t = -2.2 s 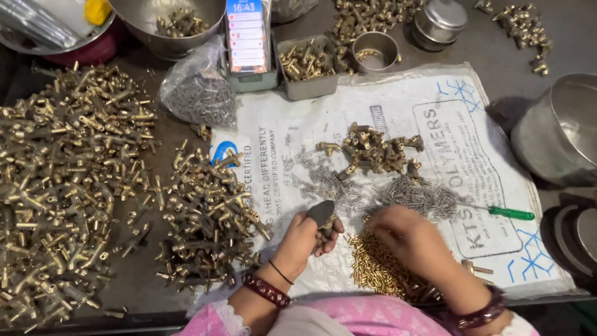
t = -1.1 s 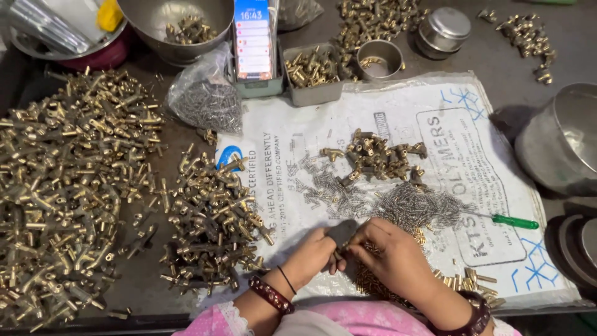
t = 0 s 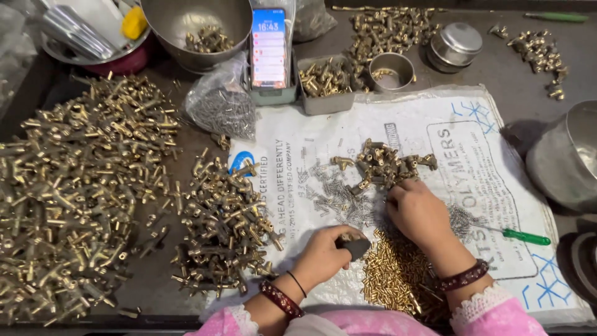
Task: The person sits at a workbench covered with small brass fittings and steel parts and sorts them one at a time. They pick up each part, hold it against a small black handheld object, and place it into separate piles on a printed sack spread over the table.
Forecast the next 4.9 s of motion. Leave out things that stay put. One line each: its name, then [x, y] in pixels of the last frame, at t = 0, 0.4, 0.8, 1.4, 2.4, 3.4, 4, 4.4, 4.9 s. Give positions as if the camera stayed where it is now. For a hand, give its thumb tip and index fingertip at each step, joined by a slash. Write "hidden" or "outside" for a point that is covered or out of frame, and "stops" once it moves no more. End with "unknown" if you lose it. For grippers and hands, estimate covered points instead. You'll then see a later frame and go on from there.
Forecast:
brass valve fitting: [349, 237] [353, 244] [355, 239] [330, 225] [350, 239] [337, 244] [341, 242] [347, 249] [409, 167]
left hand: [349, 254]/[364, 239] [354, 262]/[368, 250] [353, 258]/[363, 237] [342, 235]/[349, 221] [352, 254]/[364, 233] [342, 227]/[352, 241] [339, 217]/[354, 243] [341, 237]/[354, 240] [347, 229]/[352, 253]
right hand: [389, 206]/[393, 198] [404, 206]/[408, 198] [383, 236]/[378, 224] [466, 259]/[471, 245] [384, 228]/[376, 217] [370, 242]/[369, 233] [381, 250]/[374, 231] [357, 249]/[360, 239] [408, 180]/[406, 167]

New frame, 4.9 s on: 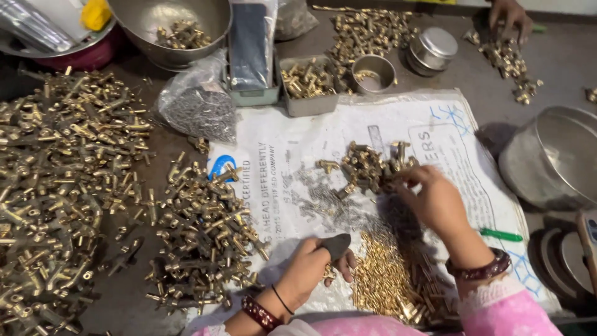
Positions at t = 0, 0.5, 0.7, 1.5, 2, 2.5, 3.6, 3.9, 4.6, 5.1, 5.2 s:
brass valve fitting: hidden [336, 252] [334, 246] [337, 246] [339, 247] [342, 255] [334, 242] [346, 255] [353, 263] [332, 255] [333, 256]
left hand: [340, 241]/[345, 266] [347, 266]/[360, 251] [342, 263]/[351, 244] [349, 257]/[354, 243] [348, 258]/[352, 253] [349, 267]/[352, 252] [345, 255]/[354, 241] [348, 272]/[359, 255] [359, 281]/[370, 262] [336, 235]/[347, 250] [339, 236]/[349, 249]
right hand: [398, 190]/[397, 177] [396, 213]/[395, 200] [382, 214]/[378, 204] [363, 200]/[359, 192] [375, 221]/[374, 212] [365, 256]/[360, 245] [429, 257]/[433, 247] [387, 240]/[381, 224] [374, 259]/[366, 250] [368, 255]/[363, 249] [365, 252]/[364, 247]

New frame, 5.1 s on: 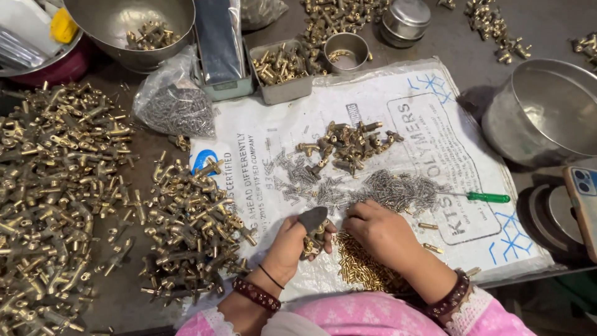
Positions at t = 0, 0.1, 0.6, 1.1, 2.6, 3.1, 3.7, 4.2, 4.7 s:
brass valve fitting: [316, 235] [317, 236] [319, 234] [322, 235] [399, 141] [432, 156] stops
brass valve fitting: hidden hidden hidden hidden hidden hidden [280, 205] [318, 208] [346, 226]
left hand: [317, 216]/[330, 229] [320, 217]/[331, 228] [318, 216]/[333, 227] [315, 223]/[326, 224] [331, 233]/[343, 237] [320, 224]/[334, 211] [294, 216]/[293, 199] [318, 231]/[322, 200] [350, 247]/[366, 228]
right hand: [352, 232]/[348, 227] [349, 230]/[348, 224] [337, 228]/[332, 221] [331, 241]/[331, 226] [402, 146]/[402, 135] [355, 185]/[351, 176] [393, 206]/[396, 195] [393, 214]/[386, 204] [380, 229]/[374, 217]

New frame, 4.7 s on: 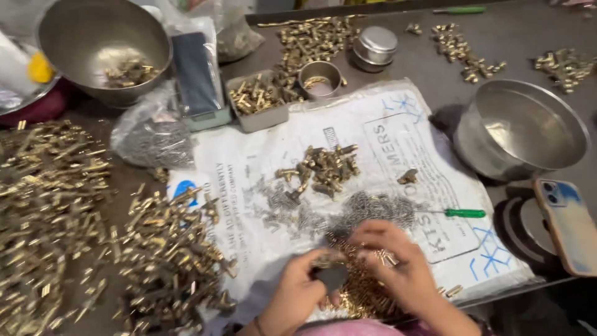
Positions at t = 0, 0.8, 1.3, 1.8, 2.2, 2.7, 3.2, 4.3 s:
brass valve fitting: [326, 260] [321, 268] [308, 265] [295, 262] [296, 261] [303, 265] hidden hidden
left hand: [332, 282]/[346, 261] [322, 286]/[334, 269] [319, 269]/[328, 271] [293, 245]/[308, 262] [290, 239]/[304, 253] [295, 254]/[307, 262] [298, 244]/[309, 263] [311, 276]/[317, 254]
right hand: [359, 263]/[352, 250] [340, 257]/[333, 246] [326, 265]/[324, 230] [321, 244]/[314, 234] [306, 261]/[304, 253] [309, 266]/[309, 257] [398, 185]/[397, 169] [328, 227]/[328, 222]

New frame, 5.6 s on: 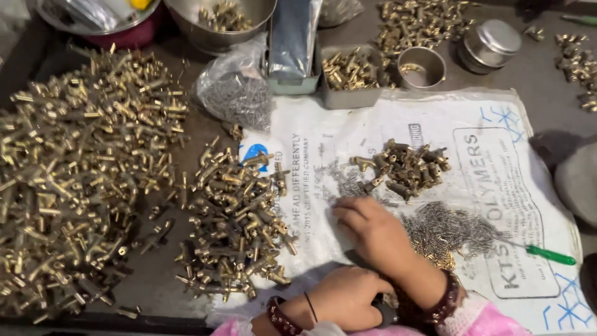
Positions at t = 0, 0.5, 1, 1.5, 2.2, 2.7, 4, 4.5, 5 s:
brass valve fitting: [388, 300] [367, 269] [365, 265] [359, 237] [375, 261] [370, 262] [353, 241] [356, 252] [371, 257]
left hand: [374, 309]/[391, 296] [370, 284]/[375, 270] [368, 281]/[384, 268] [356, 257]/[378, 240] [374, 276]/[388, 262] [374, 254]/[382, 262] [344, 232]/[359, 233] [351, 241]/[363, 244] [329, 243]/[328, 228]
right hand: [339, 229]/[331, 213] [364, 230]/[361, 217] [399, 283]/[393, 271] [474, 296]/[473, 283] [398, 251]/[391, 236] [399, 253]/[398, 232] [373, 247]/[371, 237] [370, 255]/[370, 244] [382, 267]/[379, 257]

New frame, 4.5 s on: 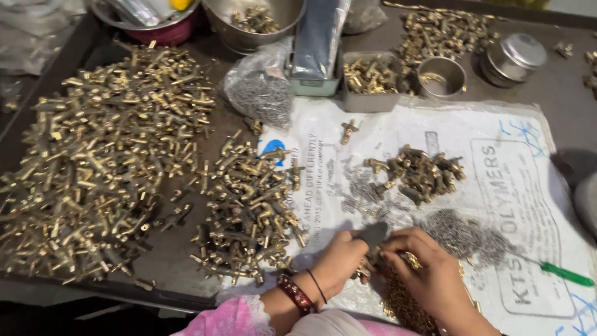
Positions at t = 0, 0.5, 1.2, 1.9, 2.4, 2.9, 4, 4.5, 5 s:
brass valve fitting: [375, 254] [389, 260] [382, 264] [483, 192] stops
brass valve fitting: [349, 131] [349, 131] [361, 168] [378, 218] [389, 298] hidden outside [407, 334] hidden
left hand: [370, 242]/[382, 246] [348, 240]/[347, 226] [350, 134]/[343, 123] [360, 228]/[374, 203] [361, 319]/[379, 271] [395, 317]/[402, 278] outside outside/[415, 320] [372, 253]/[370, 243]
right hand: [389, 256]/[389, 245] [400, 269]/[398, 259] [394, 269]/[393, 267] [412, 257]/[405, 241] [417, 294]/[403, 295] [439, 309]/[429, 271] outside outside/[408, 326] [449, 324]/[436, 309]

